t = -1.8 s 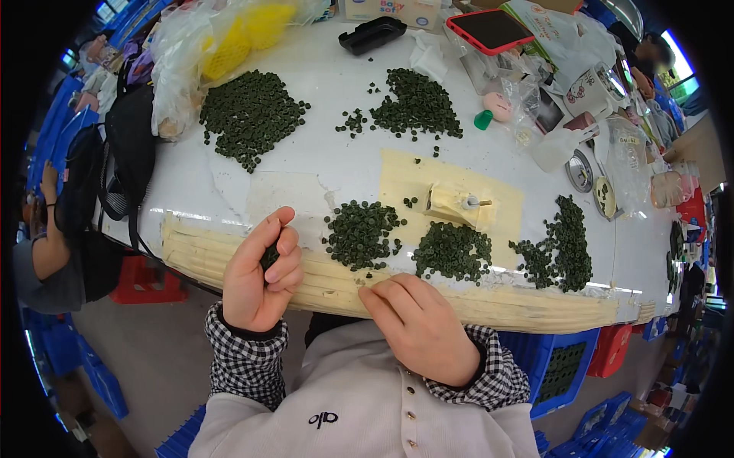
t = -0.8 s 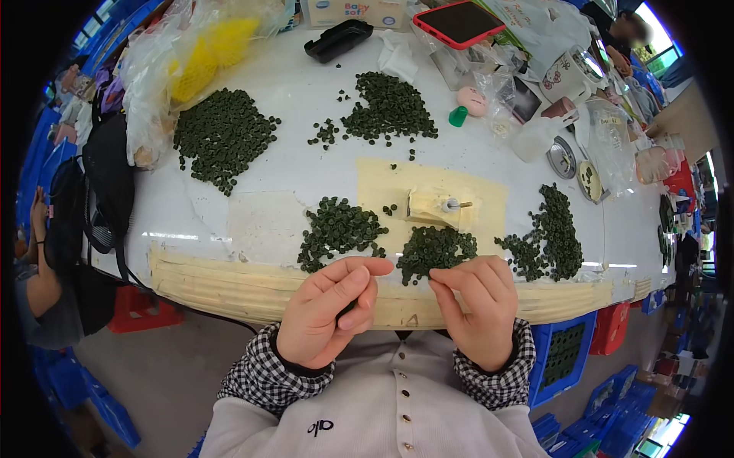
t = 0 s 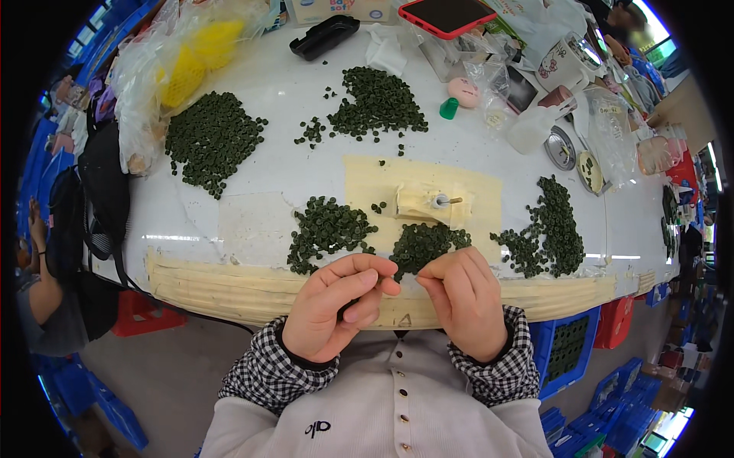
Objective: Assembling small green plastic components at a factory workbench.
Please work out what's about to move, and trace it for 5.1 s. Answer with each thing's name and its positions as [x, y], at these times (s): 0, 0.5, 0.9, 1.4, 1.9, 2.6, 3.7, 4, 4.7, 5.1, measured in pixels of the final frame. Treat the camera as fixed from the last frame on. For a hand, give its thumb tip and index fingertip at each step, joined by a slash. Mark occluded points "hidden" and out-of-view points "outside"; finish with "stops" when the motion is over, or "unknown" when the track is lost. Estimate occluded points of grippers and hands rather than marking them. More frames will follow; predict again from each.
handful of small green plastic parts: [343, 311] [360, 284] [357, 287] [365, 286] [366, 290] [361, 293] [363, 299] [365, 302] [372, 316] [368, 302]
small green plastic component: hidden [424, 276] [431, 273] [416, 280] [417, 282] [411, 290] [417, 298] [418, 305] [420, 333] [418, 313]
left hand: [365, 274]/[387, 266] [383, 281]/[391, 274] [385, 285]/[400, 274] [390, 285]/[404, 271] [394, 291]/[405, 278] [401, 308]/[397, 288] [405, 305]/[408, 297] [405, 314]/[410, 305] [407, 340]/[412, 334] [406, 324]/[409, 317]
right hand: [425, 280]/[431, 272] [435, 273]/[436, 262] [437, 280]/[439, 268] [429, 289]/[427, 270] [421, 292]/[430, 284] [422, 293]/[426, 286] [425, 298]/[429, 287] [427, 303]/[425, 296] [431, 322]/[426, 317] [427, 309]/[428, 305]

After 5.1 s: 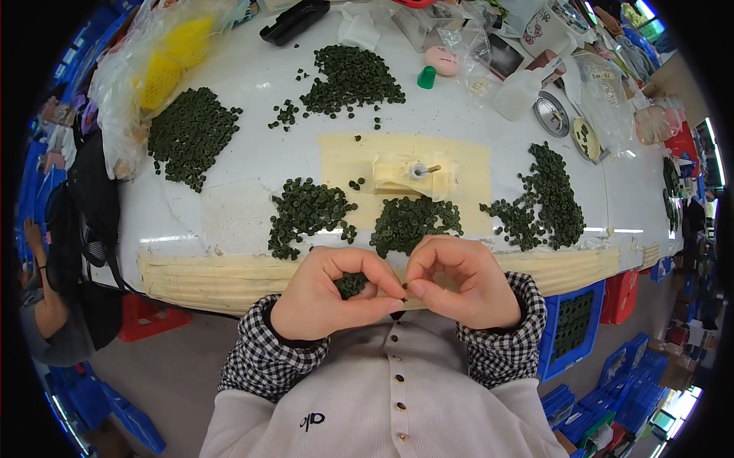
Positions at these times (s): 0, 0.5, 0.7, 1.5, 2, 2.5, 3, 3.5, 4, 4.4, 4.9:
handful of small green plastic parts: [351, 284] [342, 274] [341, 275] [356, 278] [352, 281] [349, 283] [347, 284] [293, 266] [353, 278] [368, 285] [359, 284]
small green plastic component: [405, 293] [399, 282] [399, 281] [404, 289] [403, 282] [402, 276] [394, 274] hidden hidden hidden hidden
left hand: [392, 305]/[395, 297] [388, 290]/[385, 281] [387, 289]/[385, 281] [391, 287]/[389, 280] [392, 285]/[398, 280] [389, 281]/[395, 278] [383, 278]/[387, 275] [287, 231]/[310, 236] [352, 237]/[393, 237] [366, 234]/[405, 265] [375, 244]/[404, 255]
right hand: [414, 288]/[415, 284] [413, 283]/[414, 276] [411, 282]/[415, 275] [410, 296]/[410, 281] [412, 280]/[410, 272] [413, 278]/[407, 267] [406, 276]/[404, 264] [423, 257]/[420, 247] [408, 264]/[409, 253] [394, 268]/[395, 254] [406, 262]/[406, 247]

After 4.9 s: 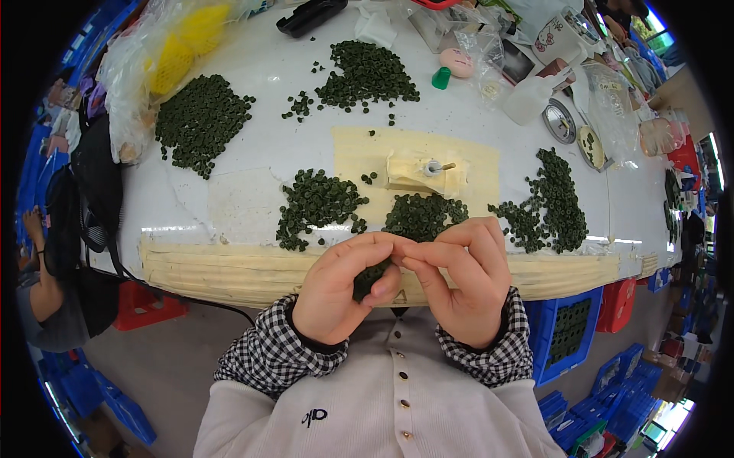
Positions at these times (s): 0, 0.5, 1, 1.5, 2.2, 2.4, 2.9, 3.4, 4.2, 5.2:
handful of small green plastic parts: [368, 278] [343, 254] [332, 246] [342, 252] [357, 262] [358, 262] [355, 259] [350, 259] [365, 275] [363, 279]
small green plastic component: hidden [387, 250] [374, 233] [387, 241] [406, 253] [405, 253] [404, 252] [400, 252] [413, 288] [412, 271]
left hand: [386, 238]/[413, 251] [373, 254]/[389, 240] [358, 238]/[374, 223] unknown
right hand: [416, 257]/[418, 242] [436, 252]/[442, 243] [424, 254]/[428, 245] [423, 264]/[422, 253] [421, 251]/[429, 241] [418, 252]/[427, 245] [417, 254]/[424, 245] [416, 262]/[419, 252] [423, 291]/[427, 279] [424, 275]/[427, 267]

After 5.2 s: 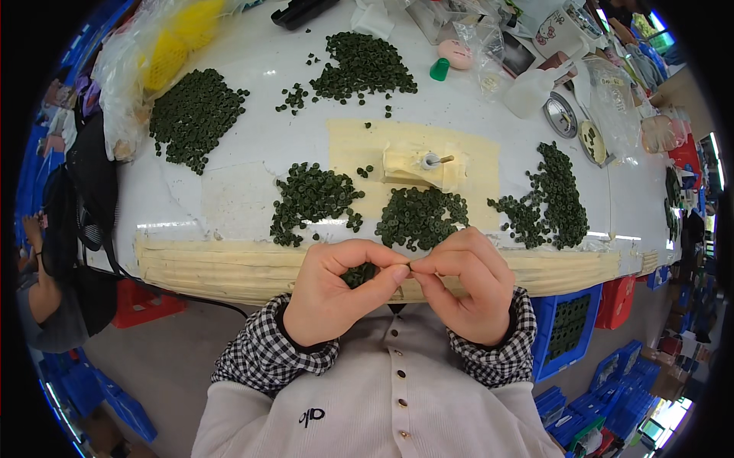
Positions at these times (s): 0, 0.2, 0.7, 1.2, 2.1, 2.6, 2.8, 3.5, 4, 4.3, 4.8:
handful of small green plastic parts: [359, 275] [357, 277] [356, 278] [308, 257] [351, 293] [347, 290] [353, 253] [352, 256] [352, 264] [351, 261] [360, 257]
small green plastic component: hidden hidden hidden hidden hidden hidden hidden [420, 264] [411, 255] [407, 255] [407, 249]
left hand: [399, 272]/[403, 267] [396, 274]/[400, 266] [393, 275]/[396, 268] [309, 221]/[327, 230] [375, 250]/[404, 241] [374, 252]/[401, 229] [373, 250]/[397, 235] [373, 252]/[395, 246] [382, 264]/[401, 239] [381, 255]/[401, 242] [391, 248]/[412, 245]
right hand: [422, 271]/[424, 263] [424, 268]/[422, 260] [418, 269]/[420, 260] [430, 249]/[437, 238] [424, 249]/[425, 243] [432, 249]/[427, 236] [434, 250]/[432, 237] [438, 264]/[435, 250] [422, 267]/[425, 259] [420, 261]/[426, 251] [420, 257]/[425, 249]

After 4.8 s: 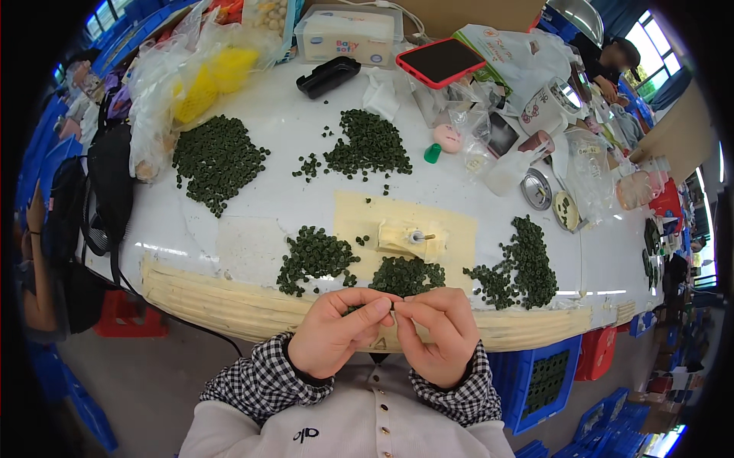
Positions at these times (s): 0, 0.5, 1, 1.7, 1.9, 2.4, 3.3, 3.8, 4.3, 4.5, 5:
handful of small green plastic parts: [353, 309] [359, 317] [349, 319] [323, 311] [312, 303] [336, 313] [348, 303] [352, 310] [353, 311] [353, 312] [352, 317]
small green plastic component: [392, 306] [399, 325] [392, 315] hidden hidden hidden hidden hidden hidden hidden hidden
left hand: [379, 304]/[396, 303] [388, 321]/[398, 321] [384, 320]/[390, 317] [332, 282]/[346, 286] [313, 273]/[331, 275] [339, 280]/[368, 283] [366, 298]/[384, 294] [372, 306]/[391, 300] [374, 308]/[389, 304] [375, 308]/[390, 306] [382, 318]/[392, 308]
right hand: [403, 312]/[407, 306] [402, 328]/[408, 316] [400, 321]/[402, 311] [409, 310]/[413, 299] [397, 313]/[402, 306] [408, 304]/[404, 293] [414, 314]/[415, 306] [411, 320]/[408, 311] [406, 319]/[402, 311] stops

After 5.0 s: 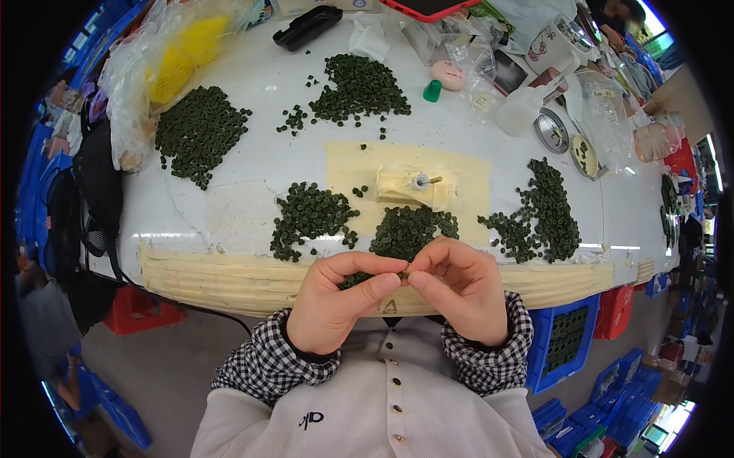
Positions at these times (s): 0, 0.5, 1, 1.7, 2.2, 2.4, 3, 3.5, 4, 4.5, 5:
handful of small green plastic parts: [354, 281] [353, 284] [353, 293] [353, 280] [354, 290] [352, 289] [350, 292] [336, 272] [317, 282] [339, 288] [344, 270]
left hand: [388, 279]/[399, 267] [391, 286]/[400, 272] [393, 295]/[404, 278] [390, 283]/[394, 270] [392, 293]/[397, 289] [391, 289]/[395, 283] [389, 292]/[392, 286] [356, 265]/[366, 265] [316, 239]/[342, 232] [348, 248]/[383, 243] [363, 266]/[381, 257]
right hand: [414, 281]/[412, 272] [414, 283]/[415, 274] [418, 290]/[421, 278] [410, 280]/[409, 268] [412, 290]/[412, 277] [412, 287]/[409, 274] [412, 288]/[408, 277] [421, 274]/[413, 258] [413, 269]/[416, 261] [423, 256]/[424, 250] [431, 254]/[433, 246]

